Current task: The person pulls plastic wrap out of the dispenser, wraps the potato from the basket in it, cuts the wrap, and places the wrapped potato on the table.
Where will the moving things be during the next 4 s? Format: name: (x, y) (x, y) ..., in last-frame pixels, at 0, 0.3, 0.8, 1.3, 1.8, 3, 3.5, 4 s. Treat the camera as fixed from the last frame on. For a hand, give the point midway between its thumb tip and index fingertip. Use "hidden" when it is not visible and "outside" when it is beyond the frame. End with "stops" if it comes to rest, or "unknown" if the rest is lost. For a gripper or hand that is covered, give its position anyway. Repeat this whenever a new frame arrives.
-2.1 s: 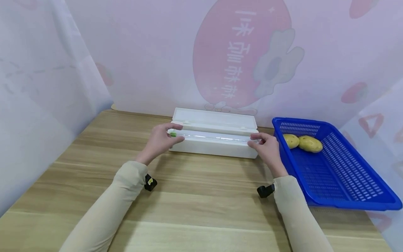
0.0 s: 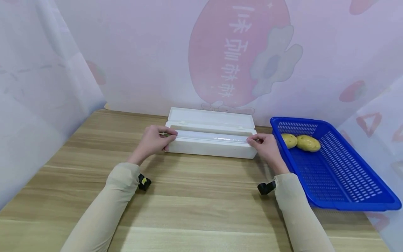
clear plastic wrap: (212, 137) (212, 137) (213, 137) (213, 137) (212, 133) (213, 133) (214, 130) (214, 126)
left hand: (169, 136) (171, 135) (171, 129) (172, 132) (171, 126) (171, 125) (172, 117) (172, 110)
right hand: (240, 139) (240, 139) (241, 136) (242, 135) (242, 133) (241, 132) (243, 129) (245, 122)

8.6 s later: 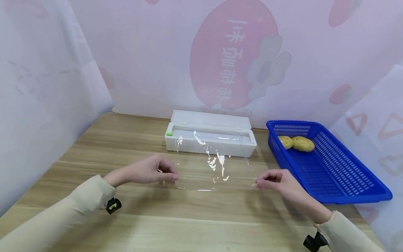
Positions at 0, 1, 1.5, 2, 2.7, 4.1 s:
clear plastic wrap: (214, 165) (211, 173) (210, 173) (212, 173) (213, 174) (212, 177)
left hand: (170, 178) (164, 184) (166, 186) (172, 182) (170, 187) (169, 189)
right hand: (250, 180) (240, 197) (240, 197) (242, 198) (245, 199) (286, 127)

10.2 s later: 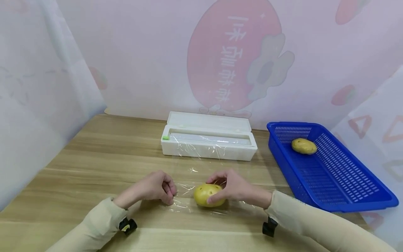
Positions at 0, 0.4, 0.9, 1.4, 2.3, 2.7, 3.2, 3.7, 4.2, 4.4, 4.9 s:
clear plastic wrap: (208, 180) (208, 181) (208, 181) (208, 181) (209, 178) (209, 178) (208, 176) (208, 175) (208, 171) stops
yellow potato: (210, 195) (208, 200) (207, 201) (207, 202) (206, 200) (206, 201) (206, 197) (206, 194) (204, 190) stops
left hand: (166, 198) (167, 196) (177, 190) (190, 197) (190, 200) (174, 212) (175, 210) (176, 206) (179, 196) (179, 194) (178, 186)
right hand: (200, 192) (199, 199) (208, 190) (213, 199) (208, 197) (201, 203) (201, 196) (202, 193) (198, 195) (196, 196) (198, 188)

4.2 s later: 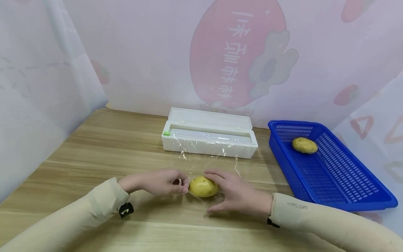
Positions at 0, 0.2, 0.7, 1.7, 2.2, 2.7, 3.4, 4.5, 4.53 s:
clear plastic wrap: (208, 168) (208, 167) (208, 167) (209, 162) (207, 161) (207, 161) stops
yellow potato: (204, 187) (203, 187) (203, 184) (205, 177) (203, 177) (204, 177) (205, 172) stops
left hand: (179, 192) (179, 190) (178, 182) (198, 173) (196, 168) stops
right hand: (198, 192) (196, 192) (198, 184) (201, 172) (205, 175) (201, 177) (203, 172) (199, 176) (199, 175)

